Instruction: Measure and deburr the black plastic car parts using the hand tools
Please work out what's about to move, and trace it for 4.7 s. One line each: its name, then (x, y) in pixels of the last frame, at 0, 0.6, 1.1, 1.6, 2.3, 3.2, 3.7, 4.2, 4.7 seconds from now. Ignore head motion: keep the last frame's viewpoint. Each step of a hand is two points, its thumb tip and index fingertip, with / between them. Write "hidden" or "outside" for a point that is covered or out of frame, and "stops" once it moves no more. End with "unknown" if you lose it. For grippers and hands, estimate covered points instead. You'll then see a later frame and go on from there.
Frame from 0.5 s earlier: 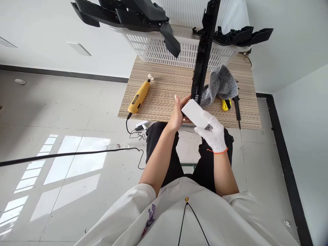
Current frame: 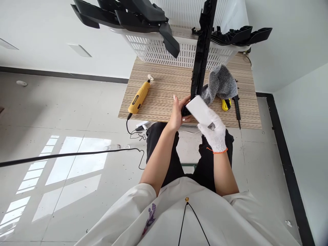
long black plastic trim part: (202, 53) (201, 53) (201, 53) (199, 53) (200, 53) (201, 53) (199, 44) (200, 52) (201, 70)
green and white sanding block: (200, 111) (209, 113) (206, 110) (203, 112) (201, 111) (201, 112) (202, 105) (198, 103) (233, 62)
left hand: (172, 92)/(195, 95) (171, 92)/(196, 95) (173, 93)/(195, 95) (173, 92)/(195, 94) (173, 91)/(195, 95) (175, 91)/(197, 96) (196, 101)/(195, 98) (191, 99)/(194, 101) (209, 77)/(201, 79)
right hand: (197, 125)/(202, 111) (216, 115)/(204, 122) (213, 110)/(204, 116) (211, 110)/(205, 115) (208, 108)/(202, 116) (207, 109)/(201, 116) (210, 106)/(203, 113) (195, 117)/(205, 93) (221, 75)/(225, 73)

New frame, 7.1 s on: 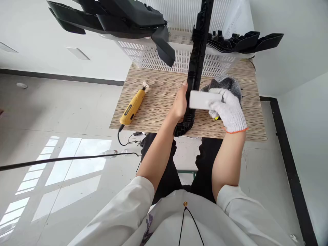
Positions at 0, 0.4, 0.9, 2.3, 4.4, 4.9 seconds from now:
long black plastic trim part: (196, 64) (196, 64) (198, 64) (195, 64) hidden (195, 92)
green and white sanding block: (205, 100) (207, 98) (213, 88) (205, 97) (209, 98) (208, 114)
right hand: (207, 101)/(209, 91) (208, 102)/(211, 93) (215, 94)/(219, 84) (202, 104)/(207, 89) (207, 105)/(212, 88) (207, 125)/(206, 103)

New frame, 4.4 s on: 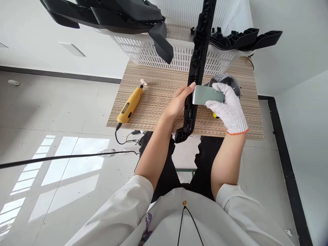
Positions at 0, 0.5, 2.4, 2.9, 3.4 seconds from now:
green and white sanding block: (208, 96) (207, 113) (208, 91) (215, 92) (208, 94)
right hand: (206, 103)/(211, 86) (206, 123)/(205, 102) (214, 81)/(208, 97) (217, 97)/(215, 85) (209, 100)/(206, 89)

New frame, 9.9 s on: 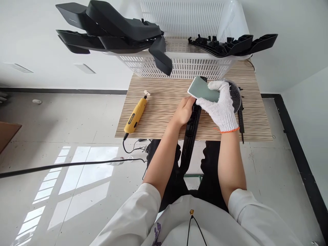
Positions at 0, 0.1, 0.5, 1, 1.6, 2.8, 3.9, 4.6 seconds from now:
long black plastic trim part: (192, 126) (192, 126) (191, 127) (192, 127) (191, 127) hidden (198, 115) (195, 102)
green and white sanding block: (204, 91) (206, 91) (208, 100) (211, 96) (212, 91) (181, 102) stops
right hand: (199, 101)/(208, 86) (199, 103)/(207, 84) (204, 105)/(208, 87) (206, 105)/(210, 87) (205, 104)/(210, 84) (212, 86)/(205, 89) (192, 101)/(190, 122) (192, 117)/(189, 117)

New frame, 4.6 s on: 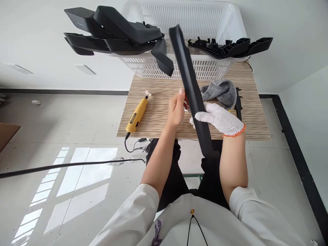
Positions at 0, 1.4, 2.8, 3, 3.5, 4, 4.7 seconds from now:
long black plastic trim part: (195, 101) (201, 106) stops
yellow rotary tool: (137, 115) (139, 117) (162, 118) (161, 117) (163, 117) (162, 115) (160, 100)
left hand: (183, 87)/(189, 104) (136, 129)/(130, 119) (155, 128)/(156, 114) (154, 127)/(155, 113) (156, 126)/(158, 112) (155, 124)/(157, 111) (154, 110)/(153, 95)
right hand: (193, 116)/(190, 116) (196, 111)/(192, 110) (199, 106)/(191, 111) stops

